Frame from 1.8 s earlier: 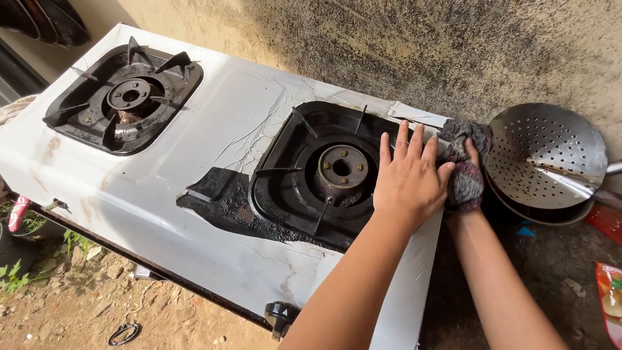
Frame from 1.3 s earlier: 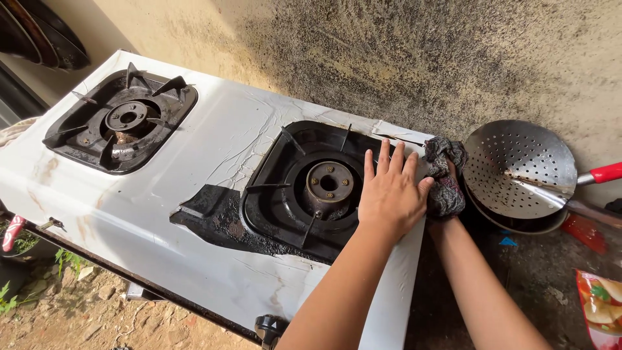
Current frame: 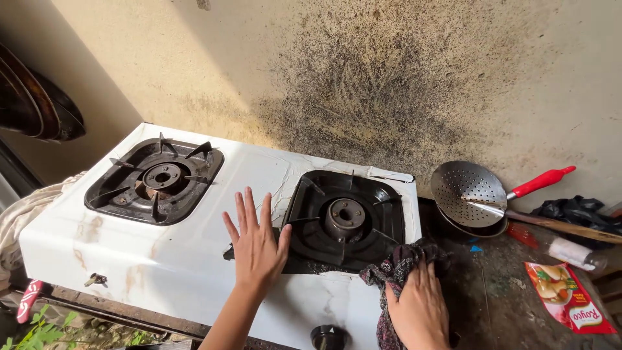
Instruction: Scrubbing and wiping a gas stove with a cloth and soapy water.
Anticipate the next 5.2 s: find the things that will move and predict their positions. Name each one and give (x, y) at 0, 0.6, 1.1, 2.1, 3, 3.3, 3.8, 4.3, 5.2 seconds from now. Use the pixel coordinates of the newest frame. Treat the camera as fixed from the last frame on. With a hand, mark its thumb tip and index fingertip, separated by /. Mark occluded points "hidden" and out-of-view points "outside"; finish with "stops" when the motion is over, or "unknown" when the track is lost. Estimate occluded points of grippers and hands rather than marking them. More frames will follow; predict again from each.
dark patterned cleaning cloth: (398, 277) (379, 304) (305, 298) (213, 218) (249, 195) (263, 178) (268, 167) (272, 167) (260, 184)
left hand: (288, 225)/(265, 194) (292, 230)/(269, 199) (275, 229)/(261, 202) (176, 224)/(163, 199) (181, 220)/(175, 205) (182, 219)/(172, 199) (190, 218)/(178, 194) (195, 215)/(177, 191) (203, 215)/(189, 189)
right hand: (388, 282)/(421, 261) (345, 333)/(368, 284) (305, 292)/(316, 257) (204, 213)/(217, 186) (238, 197)/(253, 168) (251, 181)/(271, 158) (258, 171)/(269, 146) (265, 171)/(277, 146) (256, 191)/(263, 161)

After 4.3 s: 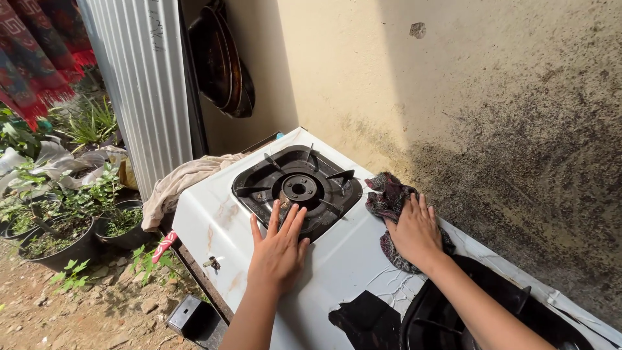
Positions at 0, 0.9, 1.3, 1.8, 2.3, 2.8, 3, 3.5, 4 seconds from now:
dark patterned cleaning cloth: (397, 216) (378, 230) (384, 214) (371, 212) (392, 197) (406, 207) (392, 221) (402, 203) (398, 199)
left hand: (307, 240)/(301, 208) (314, 244)/(312, 210) (367, 255)/(354, 227) (362, 261)/(348, 229) (372, 258)/(352, 228) (371, 255)/(353, 225) (368, 252)/(351, 222) stops
right hand: (388, 218)/(412, 195) (371, 236)/(391, 206) (375, 222)/(389, 194) (367, 218)/(375, 192) (380, 197)/(396, 176) (394, 202)/(416, 186) (381, 231)/(403, 204) (388, 204)/(412, 182) (384, 199)/(409, 174)

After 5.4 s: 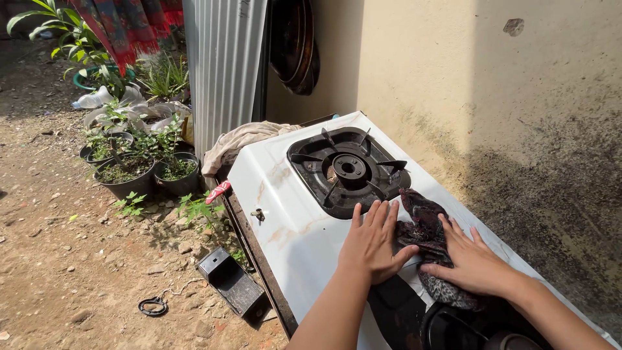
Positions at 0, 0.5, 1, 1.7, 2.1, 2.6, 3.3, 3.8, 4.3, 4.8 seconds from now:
dark patterned cleaning cloth: (431, 245) (434, 244) (427, 247) (414, 210) (447, 213) (472, 228) (459, 242) (428, 221) (428, 198) (463, 215)
left hand: (417, 248)/(391, 199) (417, 250)/(390, 201) (415, 245)/(391, 199) (419, 246)/(394, 204) (414, 247)/(395, 216) (404, 253)/(395, 218) (403, 253)/(396, 216) (415, 247)/(401, 205) (422, 250)/(404, 204) (423, 252)/(402, 204)
right hand: (423, 275)/(438, 218) (433, 296)/(443, 212) (414, 296)/(436, 217) (399, 224)/(426, 201) (439, 207)/(475, 196) (467, 231)/(494, 209) (445, 242)/(480, 217) (417, 227)/(450, 212) (418, 201)/(450, 183) (453, 217)/(466, 211)

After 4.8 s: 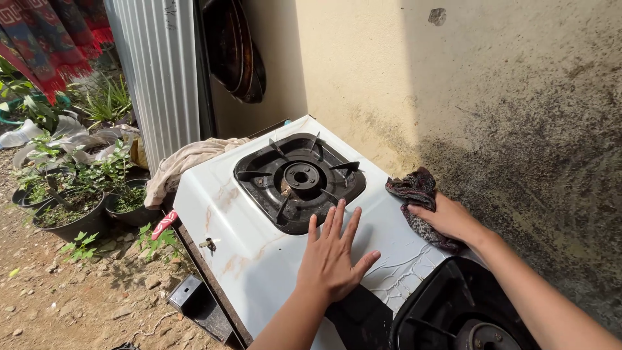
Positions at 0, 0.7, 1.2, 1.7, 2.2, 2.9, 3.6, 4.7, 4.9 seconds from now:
dark patterned cleaning cloth: (420, 204) (429, 202) (492, 234) (442, 194) (531, 247) (400, 214) (394, 231) (385, 187) (386, 185)
left hand: (379, 253)/(355, 206) (376, 253)/(354, 203) (371, 249)/(354, 202) (372, 246)/(354, 201) (379, 252)/(363, 205) (376, 250)/(357, 206) (383, 254)/(358, 206) (363, 235)/(331, 185) (283, 164)/(260, 133)
right hand: (410, 207)/(423, 199) (412, 200)/(423, 206) (479, 240)/(483, 253) (430, 197)/(443, 209) (528, 253)/(508, 244) (380, 226)/(413, 202) (376, 249)/(394, 220) (384, 178)/(404, 166) (384, 182)/(405, 172)

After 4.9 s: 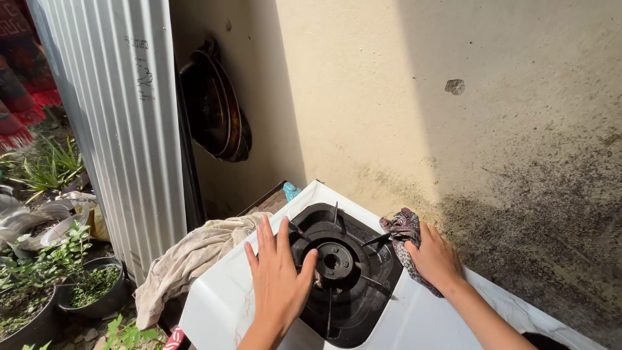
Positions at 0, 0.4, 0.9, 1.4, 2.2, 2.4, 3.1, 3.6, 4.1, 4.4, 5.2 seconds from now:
dark patterned cleaning cloth: (408, 245) (421, 288) (405, 241) (337, 203) (376, 220) (351, 206) (394, 226) (378, 217) (398, 223) (343, 163) (302, 202)
left hand: (313, 252)/(281, 218) (286, 246)/(264, 219) (297, 253)/(277, 222) (302, 262)/(276, 230) (300, 252)/(277, 225) (299, 250)/(276, 225) (303, 248)/(278, 224) (302, 250)/(279, 226) (308, 250)/(282, 226) (307, 250)/(282, 224) (310, 247)/(282, 210)
right hand: (408, 243)/(423, 227) (411, 306)/(432, 275) (404, 241)/(403, 220) (328, 205)/(325, 198) (366, 221)/(366, 217) (341, 203)/(339, 202) (377, 222)/(379, 225) (368, 218)/(370, 216) (400, 234)/(393, 226) (337, 167)/(344, 154) (304, 197)/(299, 188)

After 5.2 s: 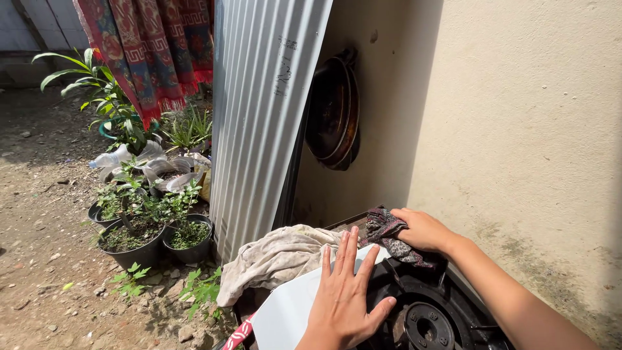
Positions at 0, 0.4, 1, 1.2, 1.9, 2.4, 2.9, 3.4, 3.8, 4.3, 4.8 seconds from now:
dark patterned cleaning cloth: (391, 235) (383, 241) (343, 249) (327, 252) (298, 336) (287, 305) outside outside outside outside outside
crumpled beige cloth: (274, 256) (274, 256) (274, 256) (274, 256) (278, 255) (261, 256) (246, 258) stops
left hand: (394, 300)/(373, 243) (395, 296)/(372, 241) (384, 282)/(354, 225) (311, 237)/(302, 218) (257, 247)/(275, 260) (274, 263)/(280, 257) (310, 290)/(308, 289) (320, 339)/(302, 281) (324, 348)/(306, 275) (326, 322)/(303, 268) (326, 324)/(302, 267)
right hand: (395, 231)/(391, 218) (392, 234)/(382, 216) (344, 247)/(366, 244) (321, 255)/(337, 249) outside/(258, 335) (289, 329)/(283, 279) outside outside outside outside outside

